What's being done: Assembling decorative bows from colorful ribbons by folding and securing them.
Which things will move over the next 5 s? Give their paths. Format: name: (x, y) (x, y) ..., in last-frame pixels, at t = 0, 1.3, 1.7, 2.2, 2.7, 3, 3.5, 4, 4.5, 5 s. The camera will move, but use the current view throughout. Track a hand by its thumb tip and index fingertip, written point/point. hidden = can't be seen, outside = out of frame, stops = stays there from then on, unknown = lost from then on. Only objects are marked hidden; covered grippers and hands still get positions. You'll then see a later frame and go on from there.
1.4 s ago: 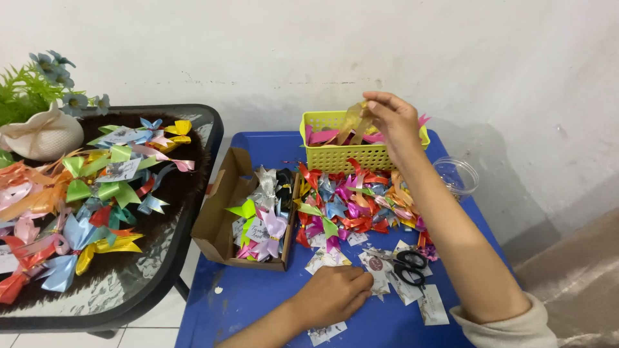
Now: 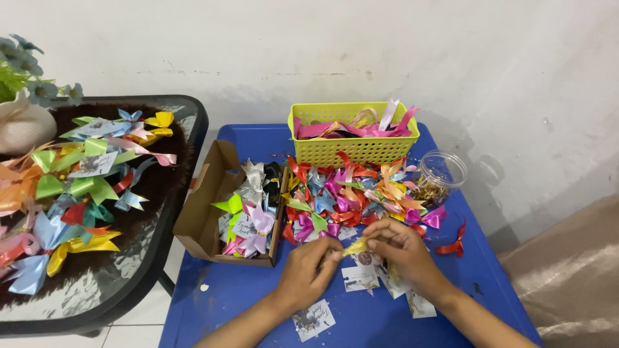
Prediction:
gold ribbon: (355, 248) (356, 265) (348, 264) (342, 264) (347, 260) (348, 259) stops
left hand: (339, 252)/(342, 255) (339, 249)/(333, 247) (341, 251)/(334, 253) (352, 262)/(338, 256) (349, 259)/(345, 241) (348, 257)/(347, 258) (349, 258)/(345, 261) (347, 257)/(351, 251) (347, 257)/(350, 253) (346, 254)/(347, 257)
right hand: (367, 243)/(364, 236) (363, 254)/(363, 251) (353, 254)/(358, 254) (355, 255)/(357, 253) (352, 257)/(354, 254) (350, 259)/(350, 254) (352, 256)/(351, 255) (352, 256)/(355, 257) (352, 253)/(352, 256) (350, 257)/(348, 254)

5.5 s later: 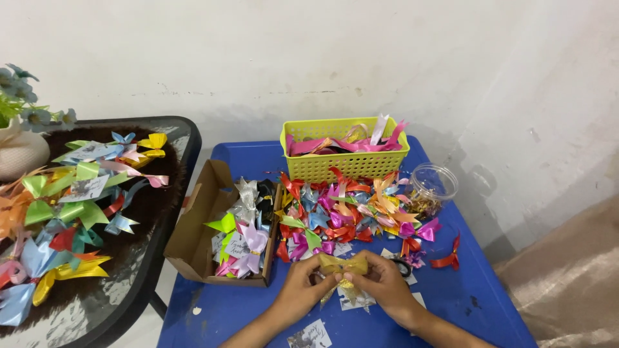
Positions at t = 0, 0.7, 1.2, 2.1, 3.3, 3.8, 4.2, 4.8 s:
gold ribbon: (342, 270) (343, 269) (343, 269) (342, 271) (342, 285) stops
left hand: (343, 273)/(342, 274) (341, 274)/(344, 269) (343, 273)/(347, 268) (343, 273)/(346, 267) (333, 287)/(343, 280) (342, 285)/(345, 283) (342, 286)/(346, 286) (346, 290)/(348, 283)

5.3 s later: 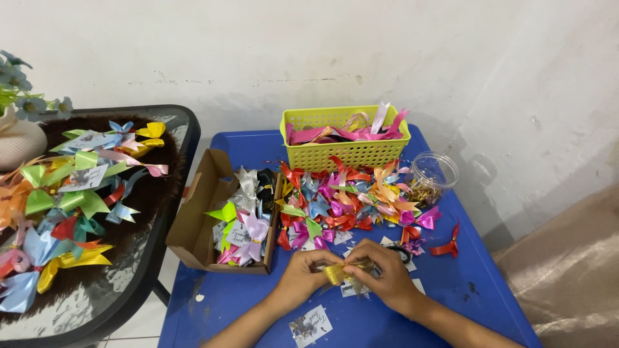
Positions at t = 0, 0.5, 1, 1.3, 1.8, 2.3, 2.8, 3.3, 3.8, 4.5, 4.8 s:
gold ribbon: (342, 274) (343, 272) (344, 272) (345, 271) (343, 267) (349, 261) (341, 252) (340, 260) stops
left hand: (343, 273)/(347, 265) (346, 268)/(350, 269) (346, 267)/(348, 269) (347, 267)/(350, 269) (340, 271)/(341, 253) (347, 277)/(352, 248) (330, 254)/(332, 254) (330, 253)/(337, 252) (345, 267)/(340, 264) (343, 263)/(346, 264) (341, 259)/(345, 260)
right hand: (345, 268)/(345, 264) (345, 268)/(344, 267) (348, 264)/(345, 257) (349, 261)/(346, 258) (351, 263)/(349, 257) (358, 249)/(362, 250) (355, 254)/(356, 252) (348, 264)/(348, 260) (348, 265)/(354, 260) (349, 258)/(348, 260) (351, 256)/(351, 256)

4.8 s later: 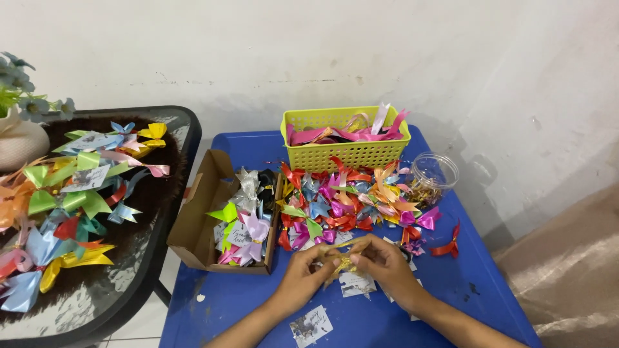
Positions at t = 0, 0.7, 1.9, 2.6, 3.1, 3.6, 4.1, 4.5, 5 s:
gold ribbon: (343, 260) (342, 261) (344, 258) (344, 264) (344, 274) stops
left hand: (340, 259)/(345, 260) (343, 261)/(336, 272) (345, 264)/(341, 260) (342, 269)/(344, 266) (340, 274)/(346, 269) (337, 275)/(347, 272) (337, 275)/(346, 270) (344, 279)/(347, 271) (344, 266)/(349, 264)
right hand: (351, 256)/(351, 257) (353, 257)/(352, 259) (347, 265)/(351, 256) (352, 268)/(349, 260) (350, 263)/(355, 271) (348, 264)/(351, 267) (346, 266)/(348, 266) stops

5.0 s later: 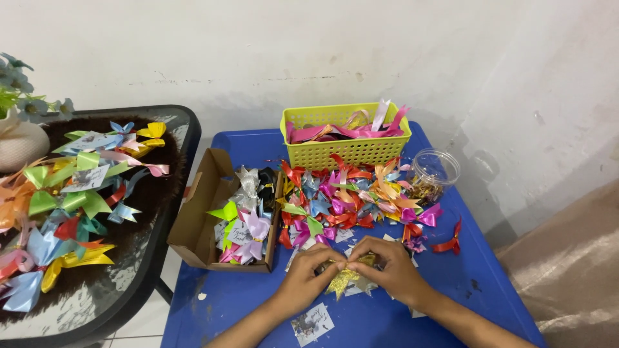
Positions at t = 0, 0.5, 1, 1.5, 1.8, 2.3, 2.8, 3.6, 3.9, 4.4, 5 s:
gold ribbon: (345, 273) (347, 269) (348, 269) (349, 265) (348, 265) (349, 265) (348, 265) (334, 247) (335, 248) (339, 249) (343, 251)
left hand: (344, 264)/(350, 263) (347, 266)/(348, 263) (346, 266)/(347, 264) (344, 261)/(345, 260) (343, 261)/(345, 259) (343, 262)/(345, 259) (343, 261)/(344, 258) (328, 247)/(330, 246) (329, 248)/(331, 250) (334, 252)/(335, 254) (337, 255)/(338, 255)
right hand: (349, 264)/(346, 263) (348, 265)/(346, 261) (349, 264)/(346, 259) (382, 225)/(375, 219) (425, 171)/(425, 168) (409, 154)/(427, 200) (416, 154)/(445, 178) (346, 264)/(341, 263) (343, 265)/(343, 268) (343, 263)/(340, 262) (343, 261)/(337, 261)

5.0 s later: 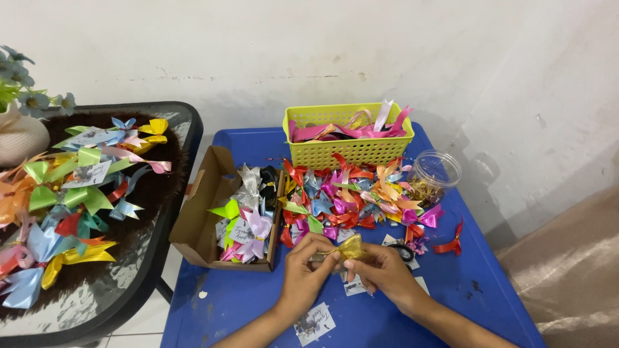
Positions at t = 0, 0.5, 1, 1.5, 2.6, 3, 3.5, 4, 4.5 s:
gold ribbon: (345, 250) (349, 253) (350, 254) (340, 249) (362, 276) (363, 278) (361, 278) (359, 274) (355, 266)
gold twist tie: (341, 254) (344, 256) (345, 256) (338, 252) (352, 268) (353, 269) (352, 268) (351, 265) (347, 264)
left hand: (339, 254)/(340, 254) (342, 257)/(344, 253) (349, 263)/(348, 255) (334, 250)/(336, 247) (356, 275)/(360, 269) (358, 277)/(361, 270) (358, 277)/(360, 270) (355, 272)/(356, 267) (354, 269)/(353, 267)
right hand: (345, 260)/(339, 260) (346, 260)/(342, 269) (347, 258)/(348, 273) (345, 265)/(338, 264) (353, 262)/(346, 256) (354, 266)/(351, 259) (353, 260)/(350, 254) (356, 257)/(350, 251) (349, 266)/(347, 260)

